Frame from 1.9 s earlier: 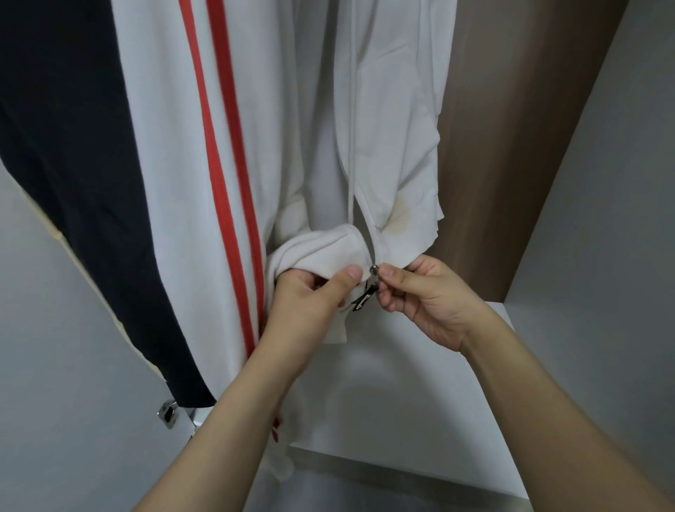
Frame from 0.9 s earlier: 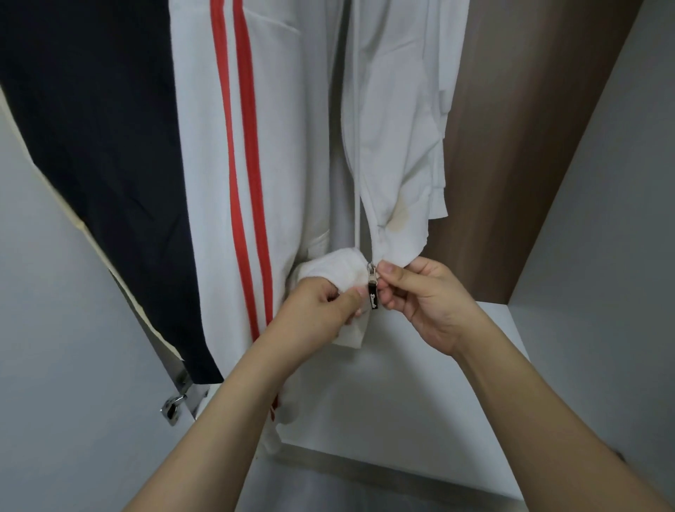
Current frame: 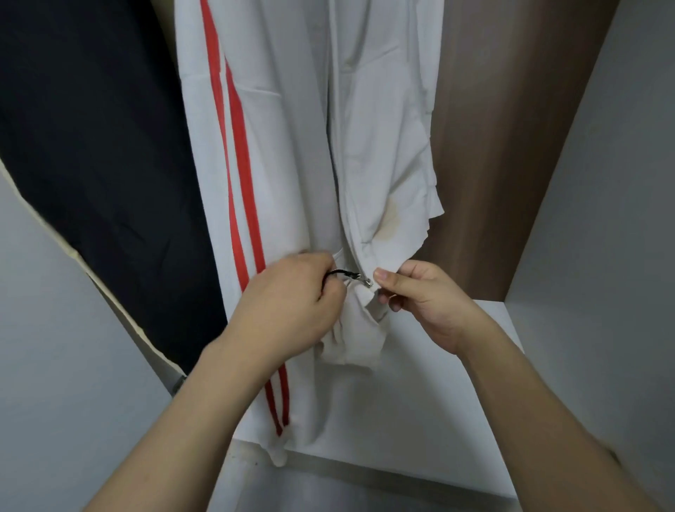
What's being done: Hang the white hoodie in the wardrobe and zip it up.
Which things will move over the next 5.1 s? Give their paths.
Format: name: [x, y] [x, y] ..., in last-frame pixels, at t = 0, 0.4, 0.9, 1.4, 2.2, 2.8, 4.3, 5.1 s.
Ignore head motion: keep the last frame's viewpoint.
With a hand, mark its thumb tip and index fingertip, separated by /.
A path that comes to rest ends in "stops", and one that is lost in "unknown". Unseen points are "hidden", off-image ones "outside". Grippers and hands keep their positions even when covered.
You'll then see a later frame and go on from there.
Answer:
white hoodie with red stripes: [316, 169] [325, 141] [332, 137] [346, 125] [340, 130] [346, 106] [341, 113] [349, 103]
left hand: [334, 269]/[325, 291] [347, 239]/[335, 262] [371, 242]/[353, 251] [401, 245]/[400, 251] [390, 210]/[381, 215] [405, 213]/[415, 194] [407, 204]/[392, 216] outside/[374, 5]
right hand: [372, 274]/[373, 284] [363, 280]/[370, 290] [402, 264]/[398, 276] [409, 264]/[412, 275] [454, 242]/[452, 247] [434, 253]/[432, 252] [444, 254]/[440, 254] [419, 181]/[434, 189]

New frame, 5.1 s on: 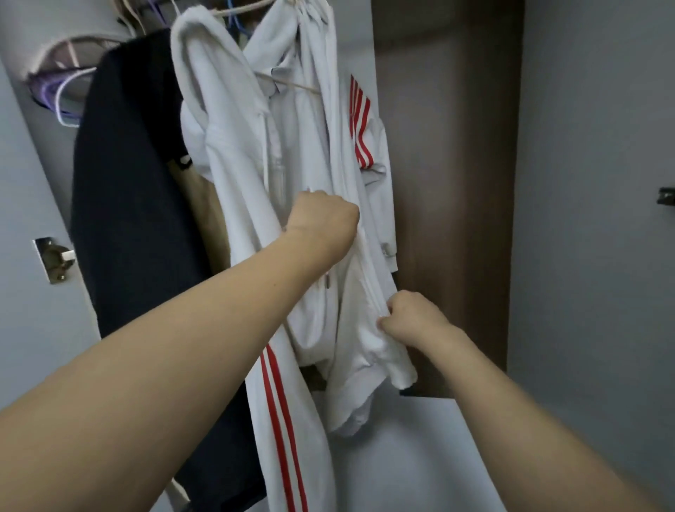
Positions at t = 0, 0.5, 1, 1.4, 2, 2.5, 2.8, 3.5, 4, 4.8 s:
white hoodie with red stripes: [322, 274] [323, 241] [331, 245] [322, 272] [332, 261] [332, 183] [333, 48] outside outside outside
peach plastic hanger: [269, 21] [269, 21] [269, 21] [269, 21] [269, 21] [269, 21] [269, 21] [269, 21] outside outside
left hand: [327, 219]/[331, 225] [329, 140]/[321, 143] [300, 82]/[300, 82] [306, 90]/[304, 103] [292, 45]/[299, 49] outside outside outside [271, 11]/[246, 28] outside
right hand: [378, 316]/[388, 322] [361, 245]/[376, 246] [351, 197]/[354, 198] [342, 194]/[342, 198] [349, 147]/[341, 168] [384, 159]/[373, 174] [406, 29]/[401, 8] outside outside outside

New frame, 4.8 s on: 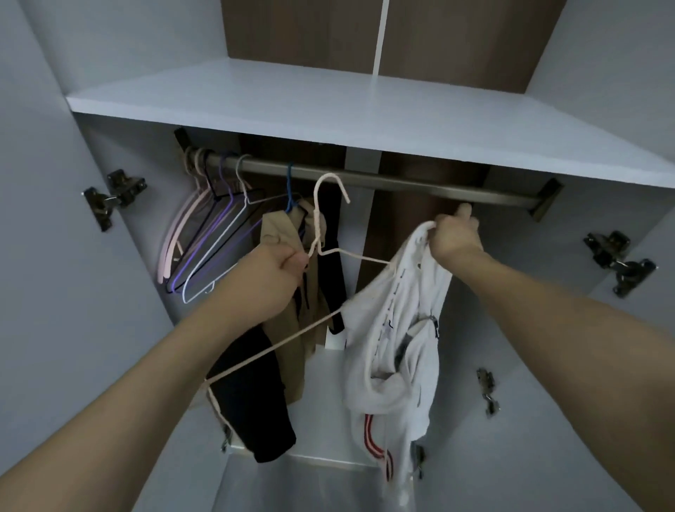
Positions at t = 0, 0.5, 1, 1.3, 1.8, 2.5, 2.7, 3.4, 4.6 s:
white hoodie with red stripes: [399, 343] [370, 340] [354, 343] [357, 342] [350, 323] [380, 344] [377, 359] [332, 337] [302, 298]
peach plastic hanger: [311, 290] [314, 299] [297, 296] [314, 278] [302, 233] [345, 215] [374, 239] [343, 238] [341, 263]
left hand: [302, 251]/[297, 283] [302, 250]/[292, 281] [276, 249]/[277, 271] [300, 238]/[295, 270] [277, 220]/[280, 210] [288, 328]/[298, 335] [239, 285]/[250, 293] [320, 245]/[313, 237] [314, 269]/[318, 255]
right hand: [443, 232]/[442, 228] [412, 221]/[410, 225] [389, 218]/[398, 214] [358, 206]/[368, 226] [347, 188]/[343, 196] [397, 178]/[392, 203] [424, 208]/[419, 226] [375, 224]/[367, 236] [342, 261]/[347, 246]

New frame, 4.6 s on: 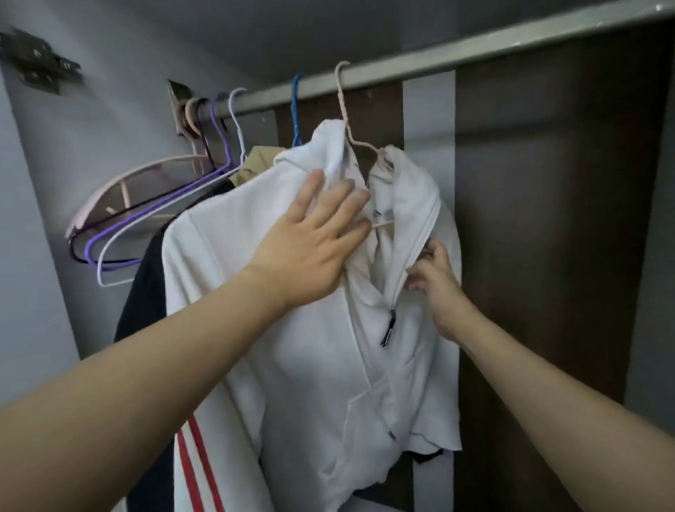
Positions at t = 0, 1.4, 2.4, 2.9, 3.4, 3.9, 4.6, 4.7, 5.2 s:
white hoodie with red stripes: [327, 327] [318, 336] [333, 309] [320, 286] [353, 282] [338, 288] [345, 281] [353, 281] [350, 154]
left hand: [339, 242]/[350, 224] [414, 247]/[400, 246] [400, 172]/[406, 176] [392, 178]/[381, 170] [367, 155]/[363, 151] [301, 144]/[277, 151] [297, 174]/[301, 171] [307, 172]/[302, 170] [332, 29]/[319, 51]
right hand: [406, 266]/[412, 241] [373, 364]/[384, 376] [417, 261]/[412, 266] [408, 195]/[422, 193] [391, 148]/[379, 133] [372, 157]/[369, 154] [366, 162]/[365, 152] [371, 162]/[373, 147] [434, 96]/[440, 104]

